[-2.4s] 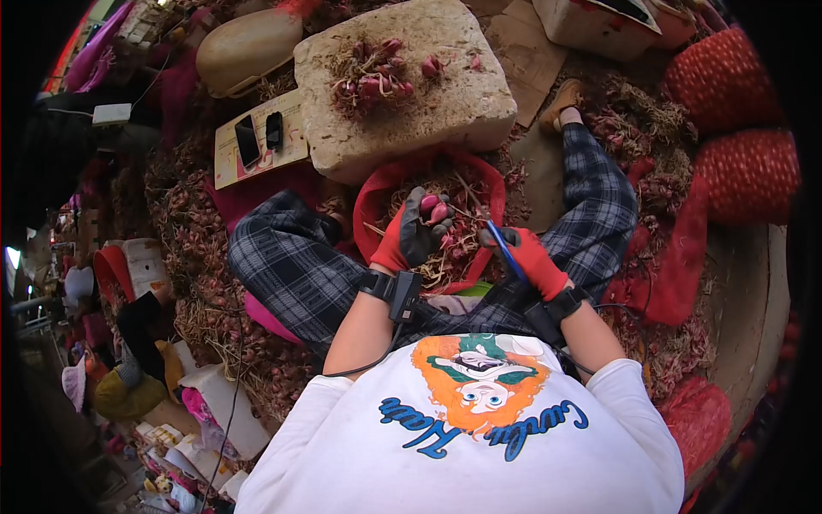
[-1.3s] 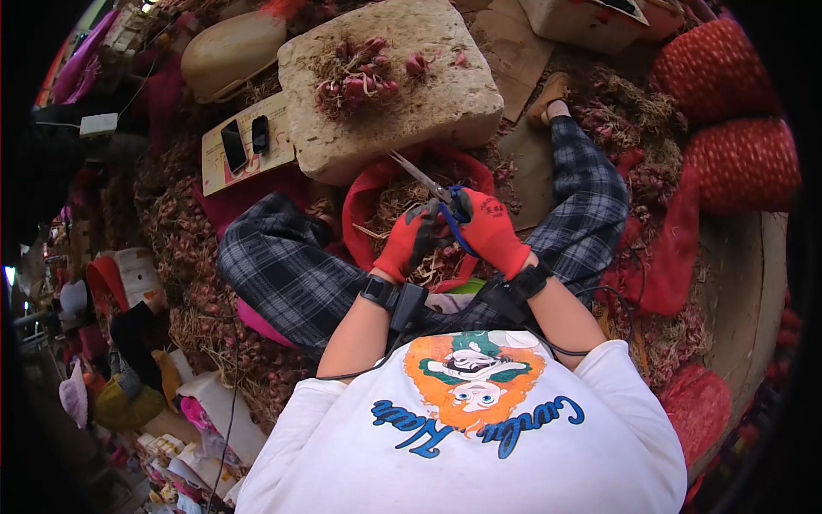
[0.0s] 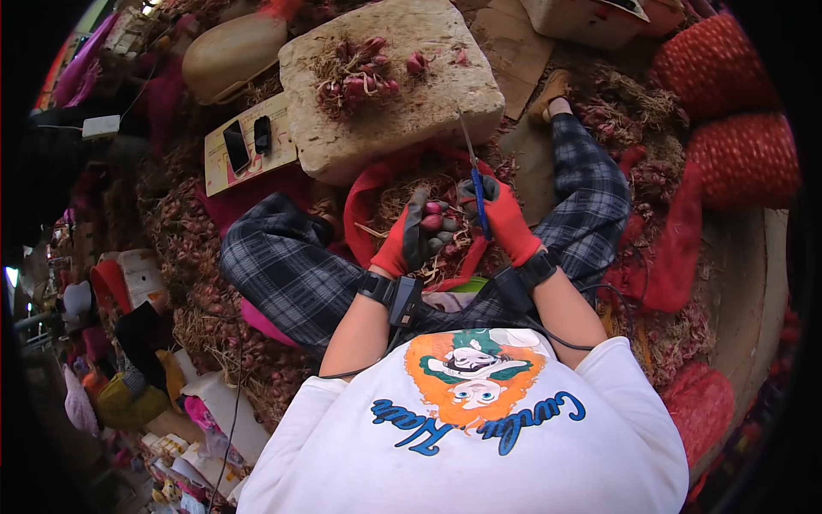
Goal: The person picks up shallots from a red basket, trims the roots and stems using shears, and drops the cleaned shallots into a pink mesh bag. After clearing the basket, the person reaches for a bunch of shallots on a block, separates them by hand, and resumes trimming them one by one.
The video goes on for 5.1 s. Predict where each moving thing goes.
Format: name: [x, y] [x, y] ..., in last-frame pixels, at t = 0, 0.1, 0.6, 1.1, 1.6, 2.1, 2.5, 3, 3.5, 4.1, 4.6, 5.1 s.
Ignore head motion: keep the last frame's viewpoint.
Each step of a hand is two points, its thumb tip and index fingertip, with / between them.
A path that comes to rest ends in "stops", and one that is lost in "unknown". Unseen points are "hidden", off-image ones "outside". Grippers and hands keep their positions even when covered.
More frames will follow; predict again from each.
blue-handled shears: [475, 173] [472, 186] [476, 230] [477, 234] [476, 230] [464, 196] [469, 223] [470, 235] [517, 182] [485, 201] [519, 171] [553, 62]
pair of red shallots: [432, 216] [432, 215] [405, 192] [411, 195] [411, 194] [420, 195] [408, 192] [398, 168] [342, 178] [270, 196] hidden hidden
left hand: [416, 189]/[445, 210] [417, 189]/[445, 208] [386, 178]/[403, 168] [395, 179]/[409, 169] [387, 181]/[413, 173] [395, 180]/[419, 169] [382, 181]/[407, 170] [391, 184]/[422, 186] [353, 156]/[365, 147] [264, 192]/[261, 176] [252, 305]/[238, 298] [361, 107]/[368, 98]
right hand: [466, 201]/[461, 189] [468, 206]/[462, 195] [478, 249]/[488, 241] [483, 250]/[485, 242] [481, 245]/[483, 237] [466, 224]/[472, 204] [467, 249]/[487, 236] [468, 257]/[466, 253] [508, 192]/[500, 204] [490, 226]/[495, 209] [520, 186]/[528, 179] [545, 74]/[528, 82]

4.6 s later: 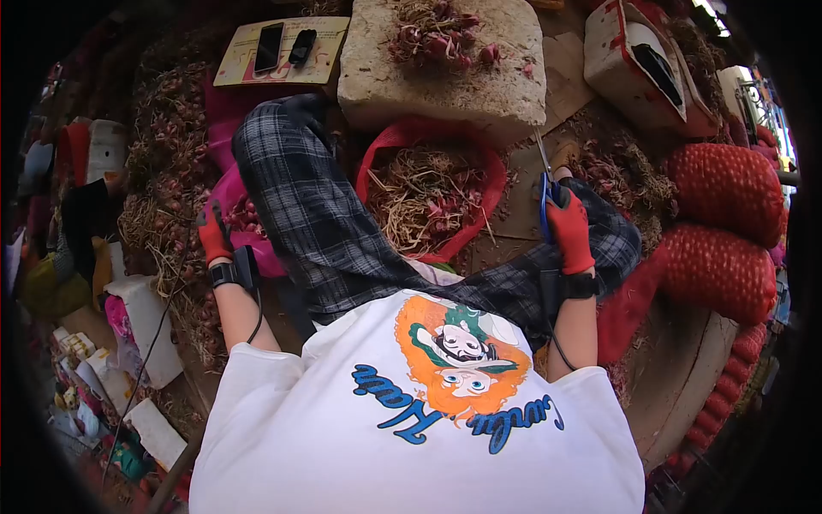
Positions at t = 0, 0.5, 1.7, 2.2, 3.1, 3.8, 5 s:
blue-handled shears: [546, 184] [618, 117] [495, 143] [488, 173] [485, 165] [483, 166] [464, 167]
small red shallot cluster: [488, 55] [488, 55] [414, 120] [462, 187] [455, 179] [448, 181] [444, 180]
left hand: [219, 211]/[207, 200] [458, 64]/[461, 60] [418, 116]/[415, 98] [470, 189]/[473, 191] [455, 187]/[455, 179] [452, 185]/[460, 180] [445, 177]/[453, 171]
right hand: [543, 196]/[549, 193] [610, 123]/[591, 120] [484, 165]/[484, 150] [474, 196]/[474, 187] [472, 183]/[476, 170] [467, 188]/[471, 174] [459, 186]/[467, 170]

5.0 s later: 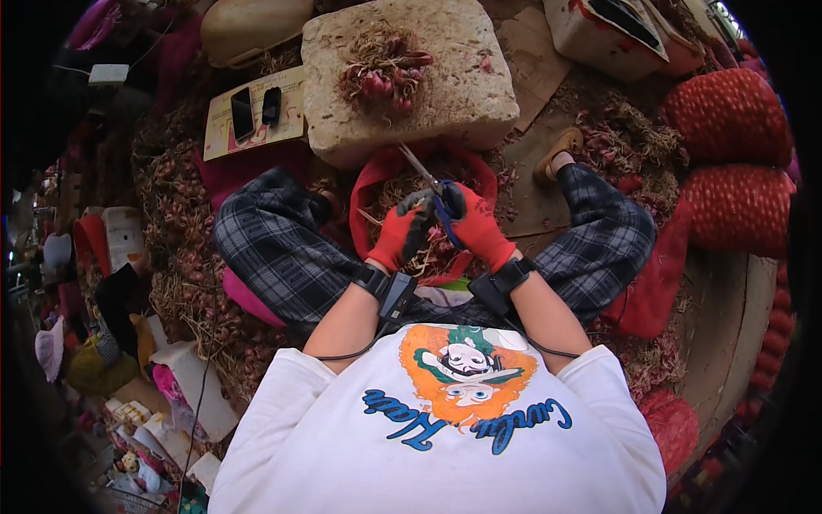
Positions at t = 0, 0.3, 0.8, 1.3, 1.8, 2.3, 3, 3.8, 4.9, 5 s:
blue-handled shears: [437, 190] [449, 191] [449, 184] [475, 181] [467, 181] [467, 225] [455, 219] [458, 231] stops
small red shallot cluster: [425, 206] [432, 207] [430, 198] [434, 197] [437, 200] [415, 186] [416, 185] [413, 187] [414, 201] [417, 203]
left hand: [423, 204]/[431, 195] [428, 215]/[436, 201] [430, 204]/[428, 180] [437, 211]/[432, 184] [435, 208]/[436, 187] [402, 188]/[406, 176] [406, 192]/[413, 182] [394, 185]/[404, 185] [397, 180]/[412, 205] [401, 184]/[416, 212]
right hand: [436, 210]/[441, 192] [441, 211]/[447, 193] [441, 208]/[446, 188] [456, 204]/[462, 193] [453, 199]/[456, 189] [465, 248]/[478, 229] [445, 240]/[469, 218] [454, 252]/[469, 240] [453, 253]/[472, 230] [450, 256]/[471, 229]

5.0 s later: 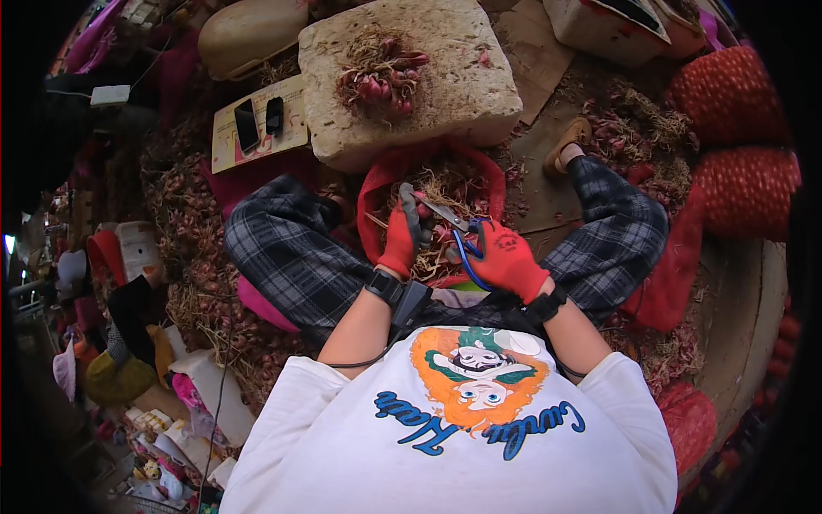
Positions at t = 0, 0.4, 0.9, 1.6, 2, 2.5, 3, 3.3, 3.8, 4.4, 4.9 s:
blue-handled shears: [462, 227] [459, 232] [461, 234] [468, 226] [472, 222] [473, 229] [473, 230] [477, 224] [486, 222] [473, 181] [480, 179]
small red shallot cluster: [421, 206] [423, 210] [425, 211] [416, 197] [419, 195] [429, 198] [430, 201] [429, 193] [432, 191] [449, 198] [441, 193]
left hand: [404, 188]/[422, 214] [403, 187]/[421, 212] [412, 196]/[426, 213] [402, 187]/[422, 197] [395, 182]/[408, 195] [411, 185]/[426, 186] [417, 187]/[428, 197] [410, 188]/[421, 179] [419, 190]/[424, 174] [452, 207]/[449, 186] [440, 202]/[441, 185]
right hand: [458, 257]/[479, 229] [456, 255]/[474, 241] [462, 250]/[476, 244] [471, 248]/[488, 232] [470, 244]/[479, 233] [470, 249]/[485, 240] [471, 246]/[489, 239] [476, 248]/[491, 237] [486, 241]/[492, 230] [465, 208]/[462, 207] [473, 203]/[476, 197]

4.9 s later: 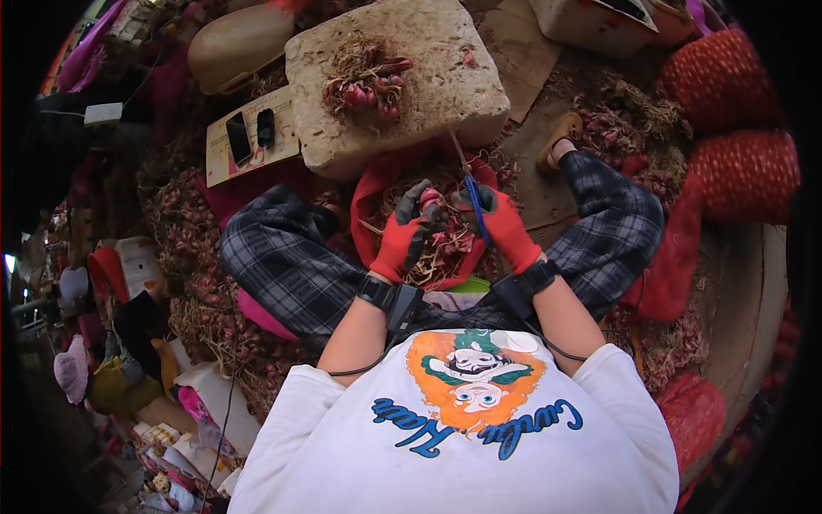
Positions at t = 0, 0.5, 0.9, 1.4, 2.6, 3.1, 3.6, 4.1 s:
blue-handled shears: [469, 181] [464, 224] [467, 230] [483, 199] [444, 224] [454, 215] [458, 221] [442, 232]
small red shallot cluster: [430, 198] [410, 196] [415, 197] [427, 203] hidden hidden hidden hidden
left hand: [430, 206]/[431, 189] [400, 191]/[402, 184] [410, 198]/[410, 188] [429, 207]/[427, 184] [433, 230]/[439, 228] [448, 231]/[457, 232] [450, 236]/[448, 237] [450, 249]/[452, 238]
right hand: [463, 206]/[466, 200] [469, 252]/[483, 235] [471, 254]/[483, 238] [479, 233]/[476, 221] [448, 249]/[450, 227] [454, 241]/[458, 216] [456, 243]/[455, 228] [449, 247]/[451, 229]

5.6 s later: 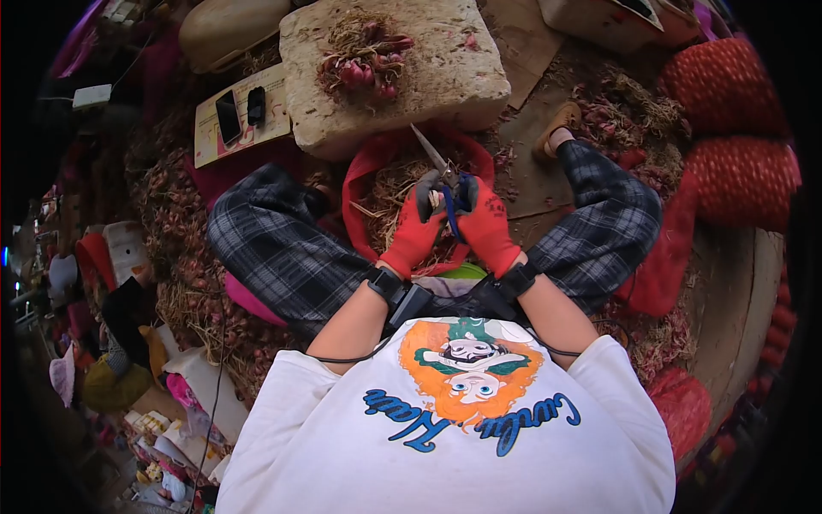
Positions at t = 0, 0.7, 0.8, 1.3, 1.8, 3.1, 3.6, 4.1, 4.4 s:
blue-handled shears: [447, 180] [475, 169] [469, 171] [462, 174] [467, 179] [465, 177] [457, 185] [465, 172] [461, 171]
small red shallot cluster: [435, 199] [436, 191] [436, 193] [436, 193] [440, 191] [211, 269] hidden hidden hidden
left hand: [442, 204]/[437, 186] [438, 194]/[437, 177] [440, 199]/[439, 180] [420, 190]/[430, 189] [427, 190]/[441, 187] [202, 273]/[202, 263] [160, 180]/[159, 170] [346, 78]/[335, 72] [340, 72]/[339, 70]
right hand: [448, 207]/[456, 185] [458, 198]/[464, 181] [455, 196]/[463, 179] [454, 204]/[462, 182] [453, 215]/[455, 196] [467, 198]/[459, 191] [458, 208]/[464, 194] [468, 197]/[472, 184] [461, 197]/[468, 182]

